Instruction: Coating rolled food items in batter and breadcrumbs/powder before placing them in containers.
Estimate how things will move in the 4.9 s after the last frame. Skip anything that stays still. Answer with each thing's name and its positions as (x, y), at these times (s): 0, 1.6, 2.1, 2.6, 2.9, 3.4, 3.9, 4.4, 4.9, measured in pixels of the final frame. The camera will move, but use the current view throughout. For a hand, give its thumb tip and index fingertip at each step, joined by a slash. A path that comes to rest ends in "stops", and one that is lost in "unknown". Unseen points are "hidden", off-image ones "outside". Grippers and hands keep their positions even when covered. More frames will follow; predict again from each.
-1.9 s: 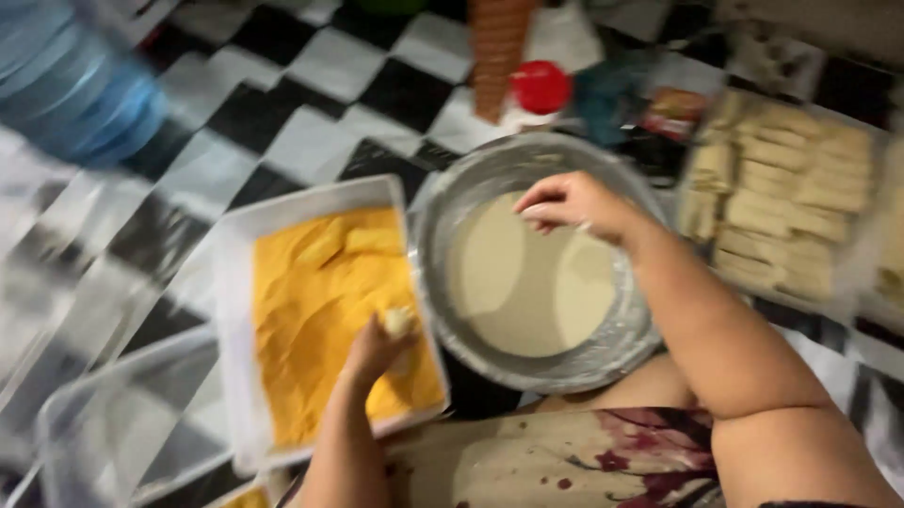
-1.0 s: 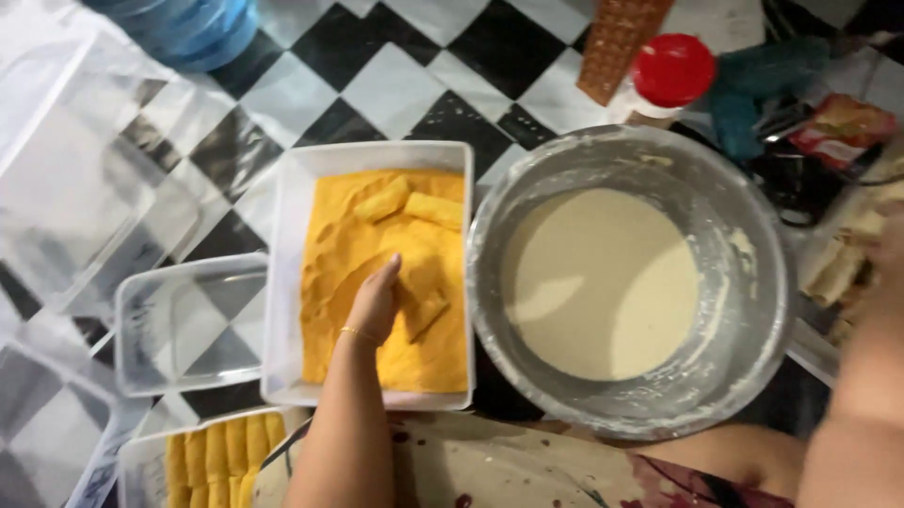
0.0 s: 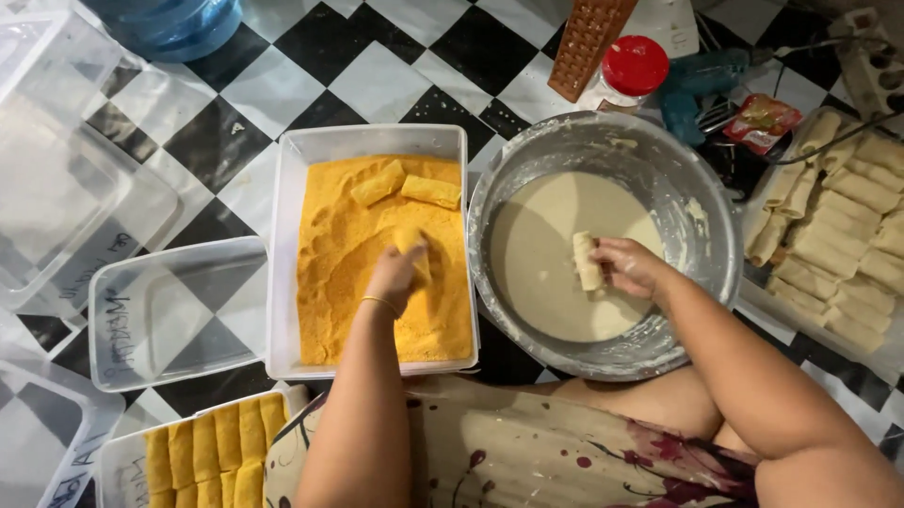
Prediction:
crumb-coated roll: (412, 255) (409, 208) stops
rolled snack: (586, 261) (442, 282) (442, 282) (442, 279) (429, 276) (385, 184) stops
rolled snack: hidden hidden hidden hidden (614, 246) (597, 267) (573, 248) (476, 295) (476, 295)
left hand: (424, 240)/(414, 252) (415, 260)/(409, 274) (415, 241)/(419, 252) (443, 304)/(433, 268) (443, 294)/(429, 276) (389, 225)/(368, 222) (421, 287)/(397, 288) (442, 248)/(441, 272) (395, 259)/(367, 265)
right hand: (592, 253)/(584, 247) (795, 221)/(801, 224) unknown

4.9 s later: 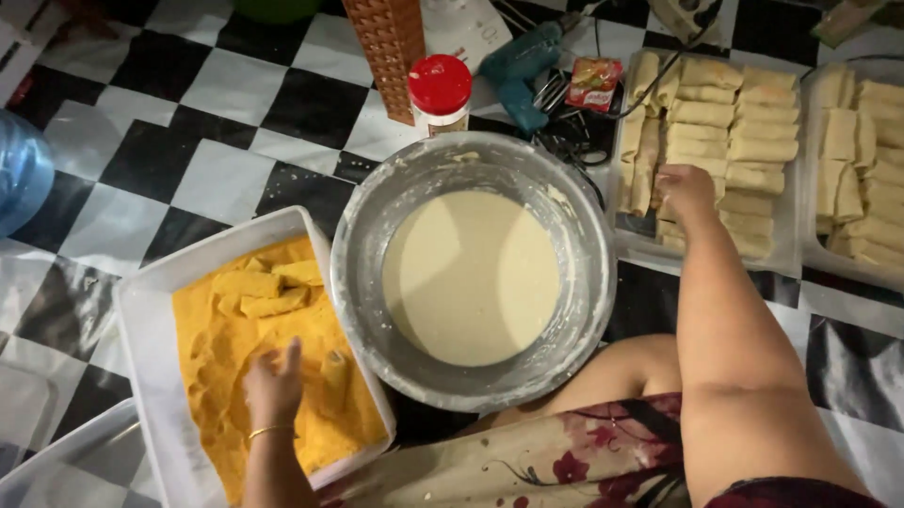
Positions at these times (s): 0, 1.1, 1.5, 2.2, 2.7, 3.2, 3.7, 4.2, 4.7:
rolled snack: (332, 382) (311, 369) (321, 344) (249, 318) stops
rolled snack: (644, 167) (555, 210) (528, 224) (490, 242) (355, 345) (324, 343) (343, 352) (332, 354) (313, 362)
left hand: (297, 344)/(277, 357) (348, 362)/(322, 379) (351, 325)/(338, 328) (312, 321)/(283, 336) (342, 340)/(338, 345) (340, 328)/(318, 343) (292, 325)/(315, 321) (345, 373)/(332, 338) (314, 347)/(318, 355)

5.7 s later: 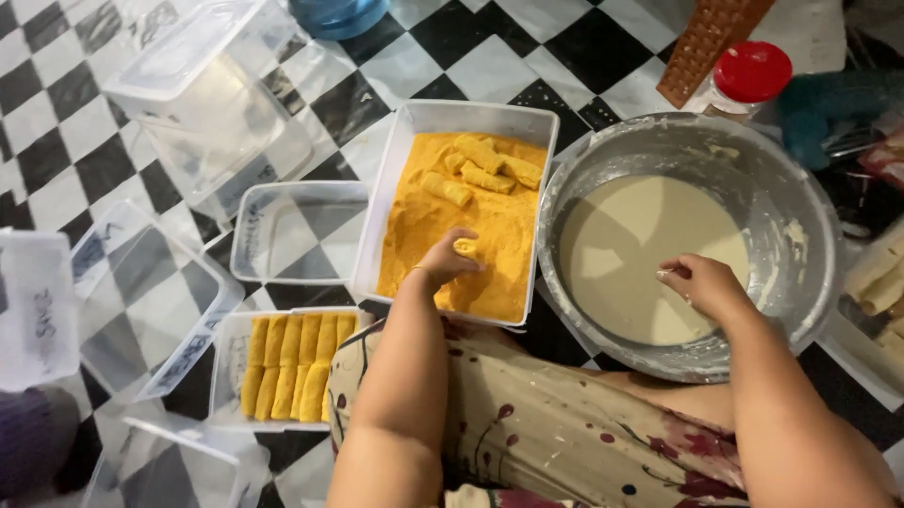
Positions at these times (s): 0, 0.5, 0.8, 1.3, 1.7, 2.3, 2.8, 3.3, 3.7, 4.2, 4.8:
rolled snack: (446, 189) (446, 189) (446, 189) (446, 189) (446, 189) (446, 196) (431, 187) (244, 346) (278, 368) (258, 388) (258, 388)
rolled snack: (465, 250) (464, 233) (282, 261) (286, 371) (283, 378) (279, 388) stops
left hand: (479, 270)/(474, 241) (469, 228)/(465, 225) (314, 255)/(304, 224) (300, 378)/(297, 371) (322, 360)/(297, 357) (457, 183)/(432, 201) (439, 209)/(443, 179) (255, 353)/(249, 328) (283, 379)/(283, 361) (417, 231)/(420, 227) (445, 156)/(443, 176)
right hand: (663, 279)/(668, 272) (668, 274)/(660, 269) (671, 248)/(665, 240) (678, 260)/(678, 256) (670, 272)/(669, 269) (659, 290)/(657, 282) (661, 289)/(662, 281) (672, 273)/(668, 261) (680, 276)/(682, 267) (647, 290)/(647, 279) (625, 288)/(626, 277)

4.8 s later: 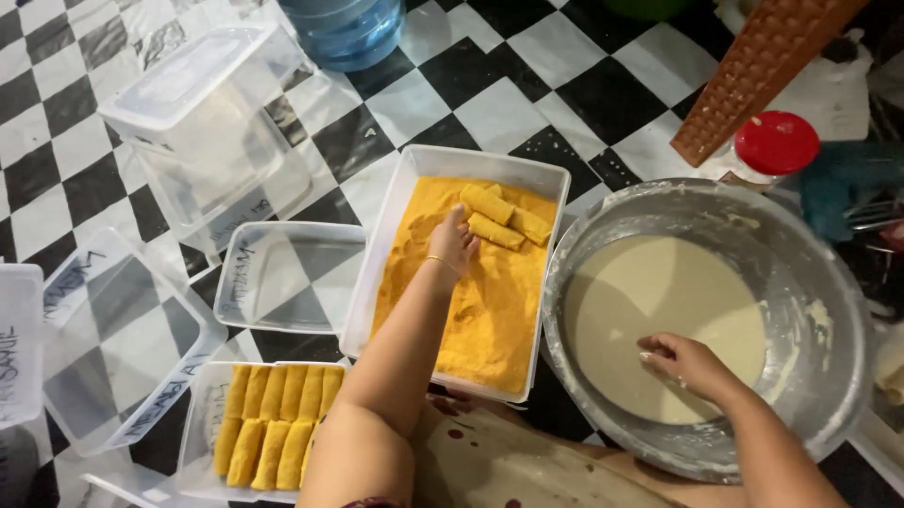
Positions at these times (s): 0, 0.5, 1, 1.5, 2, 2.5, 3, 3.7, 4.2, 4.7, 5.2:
crumb-coated roll: (494, 231) (496, 257) (444, 272) (211, 385) (226, 411) (229, 430) (232, 447) hidden hidden hidden hidden
rolled snack: (486, 203) (486, 203) (486, 203) (486, 203) (486, 203) (486, 203) (485, 214) (385, 249) (225, 391) (247, 363) hidden
left hand: (459, 200)/(455, 217) (509, 249)/(492, 240) (461, 272)/(453, 251) (243, 380)/(228, 358) (248, 412)/(237, 384) (270, 359)/(261, 360) (487, 229)/(493, 208) (372, 254)/(379, 223) (199, 382)/(218, 382) (237, 398)/(238, 400) (468, 222)/(475, 212)
right hand: (642, 361)/(644, 346) (648, 365)/(650, 350) (663, 365)/(665, 353) (677, 326)/(678, 310) (677, 334)/(687, 320) (671, 362)/(674, 347) (655, 363)/(654, 347) (671, 339)/(673, 331) (677, 330)/(686, 317) (675, 343)/(681, 328) (674, 360)/(674, 347)

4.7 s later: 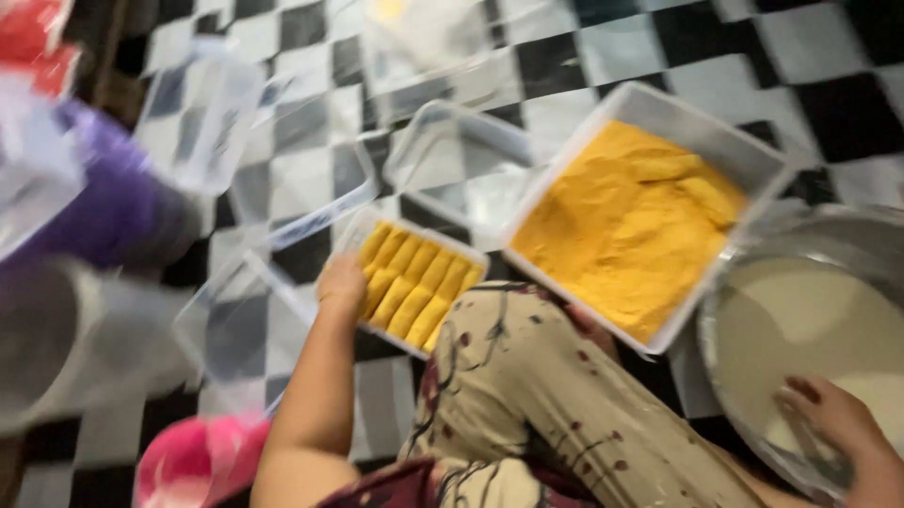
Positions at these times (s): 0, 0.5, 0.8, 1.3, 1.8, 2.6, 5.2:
crumb-coated roll: (664, 167) (664, 167) (656, 194) (562, 187) (460, 277) (469, 288) hidden
left hand: (357, 271)/(354, 274) (645, 194)/(653, 189) (654, 210)/(647, 186) (558, 192)/(553, 158) (464, 277)/(455, 260) (472, 265)/(460, 260) (607, 221)/(603, 176)
right hand: (785, 397)/(794, 387) (794, 408)/(794, 398) (786, 409)/(783, 396) (792, 397)/(798, 389) (789, 401)/(805, 396) (780, 396)/(788, 389) outside

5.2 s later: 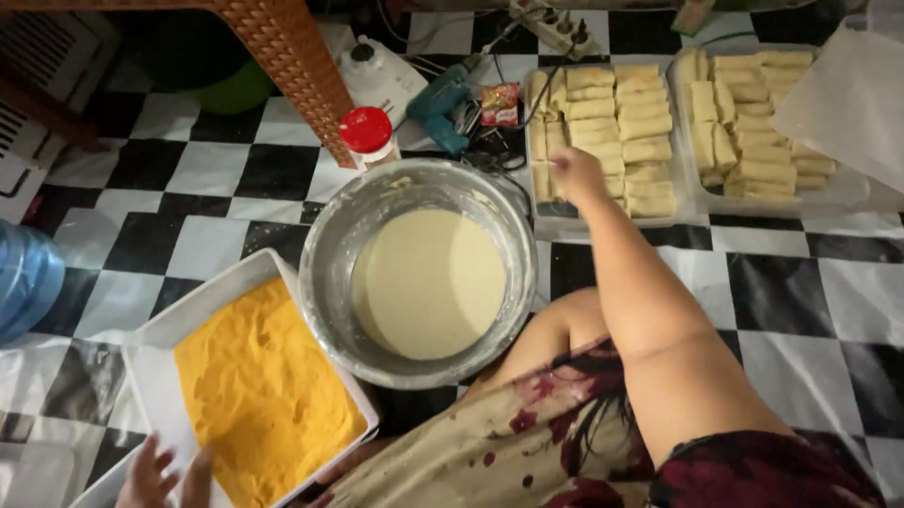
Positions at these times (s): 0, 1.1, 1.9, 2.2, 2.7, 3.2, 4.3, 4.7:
pale rolled snack: (557, 147) (449, 223) (439, 264) (393, 270) (328, 420) (314, 433) (314, 433) (315, 399)
pale rolled snack: hidden (578, 164) (578, 164) (578, 164) (578, 164) (578, 164) (533, 184) (426, 271)
left hand: (219, 443)/(173, 428) (291, 374)/(286, 373) (311, 373)/(298, 368) (333, 381)/(305, 391) (335, 404)/(321, 400) (266, 401)/(269, 428) (269, 415)/(266, 444) (289, 372)/(298, 374)
right hand: (550, 173)/(551, 168) (459, 230)/(456, 218) (426, 277)/(426, 271) (394, 301)/(376, 272) (422, 211)/(419, 207) (599, 203)/(589, 175) (548, 190)/(542, 176) (457, 274)/(448, 259)

